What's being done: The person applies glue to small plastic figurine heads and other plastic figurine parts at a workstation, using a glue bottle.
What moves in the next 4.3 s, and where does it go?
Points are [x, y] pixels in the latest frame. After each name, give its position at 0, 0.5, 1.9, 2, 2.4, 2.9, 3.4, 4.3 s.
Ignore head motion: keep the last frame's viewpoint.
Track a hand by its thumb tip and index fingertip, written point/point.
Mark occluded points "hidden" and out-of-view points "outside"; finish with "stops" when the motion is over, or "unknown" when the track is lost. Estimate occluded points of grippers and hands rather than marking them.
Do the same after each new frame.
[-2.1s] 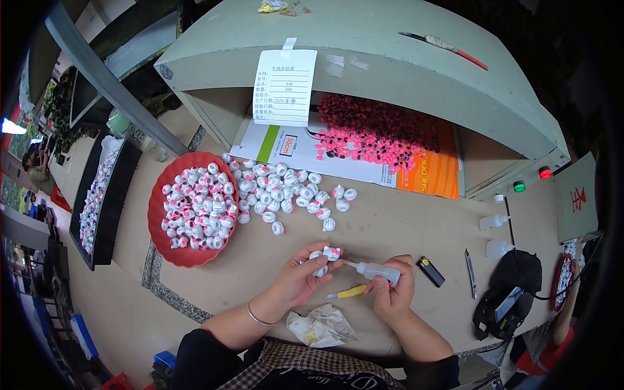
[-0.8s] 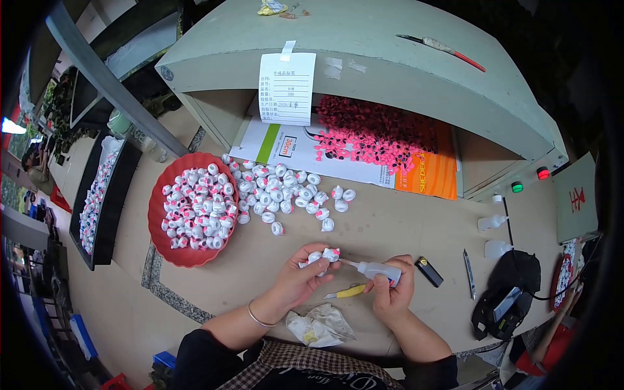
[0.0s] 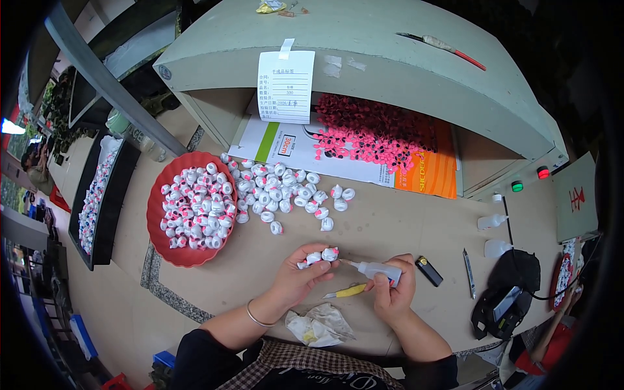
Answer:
clear plastic glue bottle: [379, 271] [427, 205] [393, 262] [395, 262] [378, 279] [370, 269] [363, 270] [377, 260]
white and pink figurine head: [330, 253] [328, 251] [340, 265] [340, 264] [341, 264] [339, 263] [335, 265] [213, 218]
white and pink figurine head: [314, 257] [313, 256] [321, 266] [321, 266] [322, 266] [320, 266] [316, 266] [218, 233]
white and pink figurine head: hidden [317, 269] hidden hidden hidden hidden hidden [224, 245]
white and pink figurine head: [302, 264] [301, 263] [309, 273] [309, 273] [311, 275] [310, 271] [305, 271] hidden
small pink and black figurine part: hidden hidden [362, 262] [364, 261] [346, 276] [345, 263] [340, 266] hidden
left hand: [324, 265]/[326, 247] [319, 260]/[324, 244] [329, 273]/[336, 257] [329, 272]/[335, 256] [334, 273]/[339, 257] [333, 271]/[339, 256] [329, 271]/[335, 257] [203, 226]/[221, 214]
right hand: [376, 274]/[385, 266] [413, 208]/[416, 199] [364, 266]/[364, 260] [367, 265]/[367, 259] [352, 278]/[354, 275] [347, 270]/[353, 263] [342, 270]/[342, 264] [358, 262]/[363, 242]

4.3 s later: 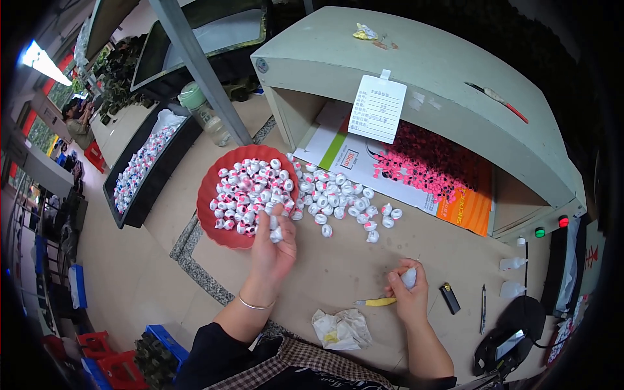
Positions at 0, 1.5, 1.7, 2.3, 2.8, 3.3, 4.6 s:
clear plastic glue bottle: [409, 278] [413, 285] [413, 287] [409, 286] [411, 287] [415, 285] [422, 285]
white and pink figurine head: [273, 222] [368, 264] [368, 263] [368, 267] [366, 264] [370, 265] [372, 266]
white and pink figurine head: [276, 235] [356, 274] [357, 275] [356, 277] hidden hidden hidden
left hand: [260, 213]/[280, 206] [358, 265]/[367, 254] [358, 265]/[366, 253] [358, 268]/[367, 257] [358, 268]/[365, 255] [362, 273]/[369, 255] [366, 275]/[371, 257]
right hand: [392, 277]/[400, 260] [412, 289]/[419, 277] [411, 289]/[418, 280] [408, 287]/[416, 279] [409, 290]/[417, 283] [415, 287]/[419, 281] [419, 285]/[425, 280]

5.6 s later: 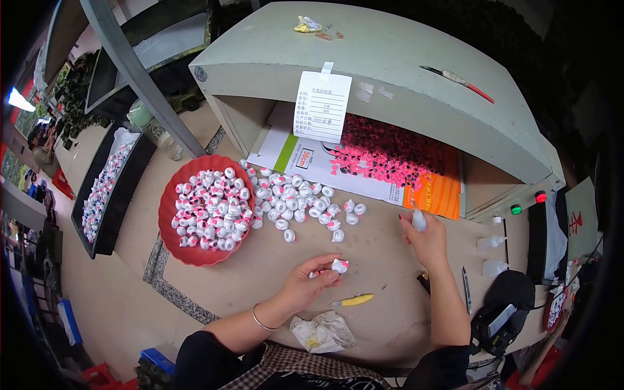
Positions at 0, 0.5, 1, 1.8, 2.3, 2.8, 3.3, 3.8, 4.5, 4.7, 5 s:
clear plastic glue bottle: [418, 220] [377, 276] [371, 276] [384, 269] [379, 266] [391, 261] [385, 279] stops
white and pink figurine head: [339, 265] [346, 274] [344, 273] [257, 214] hidden hidden hidden hidden hidden hidden hidden
white and pink figurine head: hidden [330, 277] [325, 277] [264, 238] [331, 265] [334, 266] [336, 264] stops
white and pink figurine head: [313, 275] [319, 280] [315, 278] [261, 247] [292, 259] [323, 269] [321, 270] stops
small pink and black figurine part: [401, 216] [350, 280] [348, 275] hidden hidden hidden hidden hidden hidden hidden hidden
left hand: [332, 274]/[339, 256] [340, 281]/[345, 266] [338, 283]/[345, 266] [263, 228]/[270, 210] [326, 269]/[339, 260] [329, 272]/[339, 257] [330, 272]/[337, 253] stops
right hand: [407, 225]/[410, 219] [354, 282]/[355, 279] [350, 279]/[351, 274] [367, 269]/[372, 254] [372, 274]/[377, 249] [391, 267]/[391, 250] [385, 284]/[388, 273] stops

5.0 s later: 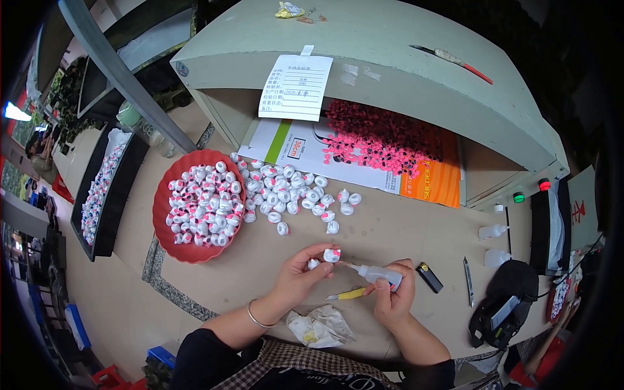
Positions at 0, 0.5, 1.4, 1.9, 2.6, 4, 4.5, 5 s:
clear plastic glue bottle: [380, 276] [376, 277] [433, 205] [409, 202] [370, 274] [395, 251] [369, 274] [384, 274]
white and pink figurine head: [331, 254] [334, 257] [334, 260] [334, 259] [342, 268] hidden hidden hidden
white and pink figurine head: [313, 263] [316, 266] [316, 267] [314, 267] [321, 274] [306, 246] [339, 263] [336, 256]
left hand: [329, 266]/[332, 245] [332, 268]/[335, 247] [333, 273]/[335, 250] [330, 271]/[334, 248] [337, 279]/[343, 260] [304, 241]/[314, 229] [335, 269]/[344, 252] [330, 265]/[338, 246]
right hand: [377, 279]/[385, 270] [373, 279]/[381, 271] [421, 209]/[423, 199] [411, 202]/[416, 194] [348, 275]/[352, 274] [386, 256]/[392, 236] [360, 279]/[371, 253] [382, 282]/[388, 268]

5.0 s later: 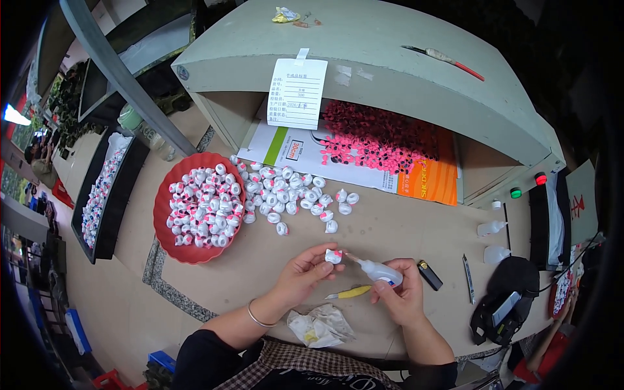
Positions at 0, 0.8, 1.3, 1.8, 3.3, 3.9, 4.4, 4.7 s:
clear plastic glue bottle: [381, 272] [380, 272] [380, 274] [383, 272] [381, 275] [409, 176] [407, 188] [392, 268]
right hand: [380, 279]/[385, 266] [378, 275]/[386, 265] [378, 277]/[385, 266] [380, 275]/[388, 265] [378, 277]/[387, 268] [405, 179]/[407, 170] [407, 189]/[406, 178] [369, 265]/[369, 260]

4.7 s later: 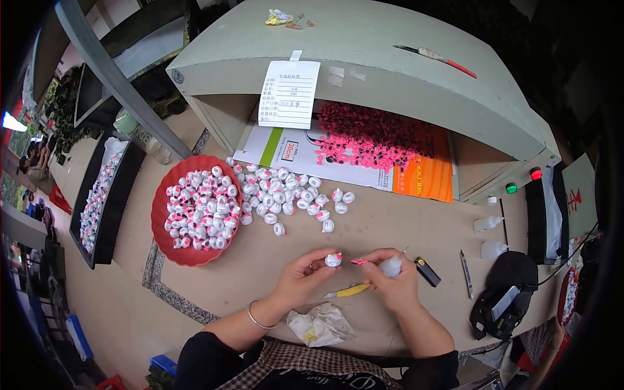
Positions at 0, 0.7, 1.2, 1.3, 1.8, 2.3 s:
clear plastic glue bottle: [390, 266] [363, 267] [359, 268] [360, 268] [367, 266] [375, 249]
white and pink figurine head: [333, 259] [334, 264] [333, 263] [333, 265] [310, 243] hidden
small pink and black figurine part: [357, 261] [338, 265] [337, 265] [337, 266] [316, 242] hidden
left hand: [331, 272]/[335, 251] [329, 273]/[336, 255] [327, 271]/[334, 255] [326, 271]/[335, 255] [309, 254]/[311, 234] [111, 228]/[95, 234]
right hand: [368, 264]/[368, 258] [341, 267]/[345, 260] [338, 270]/[343, 262] [339, 270]/[342, 262] [344, 266]/[348, 250] [355, 251]/[361, 236]

